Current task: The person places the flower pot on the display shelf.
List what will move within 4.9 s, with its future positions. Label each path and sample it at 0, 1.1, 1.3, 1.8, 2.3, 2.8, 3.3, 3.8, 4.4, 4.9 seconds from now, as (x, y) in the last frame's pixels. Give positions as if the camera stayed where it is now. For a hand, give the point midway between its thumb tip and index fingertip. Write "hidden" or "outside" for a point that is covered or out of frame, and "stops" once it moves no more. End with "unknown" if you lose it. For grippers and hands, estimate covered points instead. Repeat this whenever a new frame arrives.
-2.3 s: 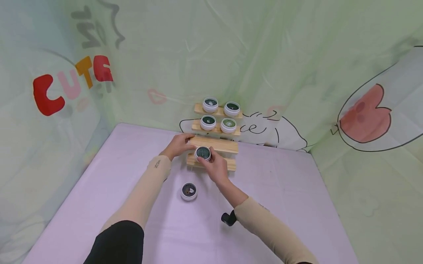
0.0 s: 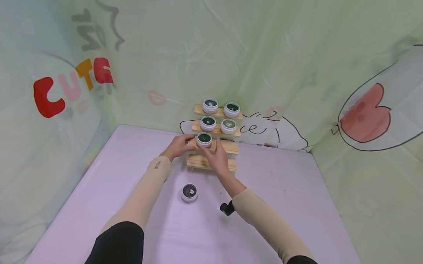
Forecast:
white pot with dark brown top: (189, 193) (189, 193) (189, 193) (190, 193) (193, 190) (207, 173) (218, 154) (226, 145) stops
right hand: (220, 142) (207, 185) (206, 189) (201, 191) (204, 188) (219, 172) (230, 153) (237, 143) stops

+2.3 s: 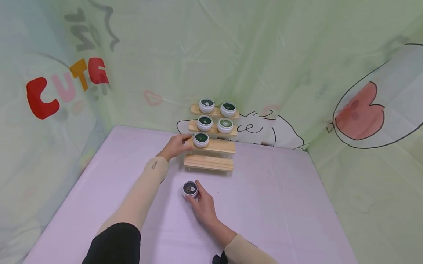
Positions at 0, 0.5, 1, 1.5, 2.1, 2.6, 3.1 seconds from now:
white pot with dark brown top: (190, 190) (205, 173) (216, 153) (223, 144) stops
right hand: (201, 187) (216, 171) (227, 152) (234, 143) stops

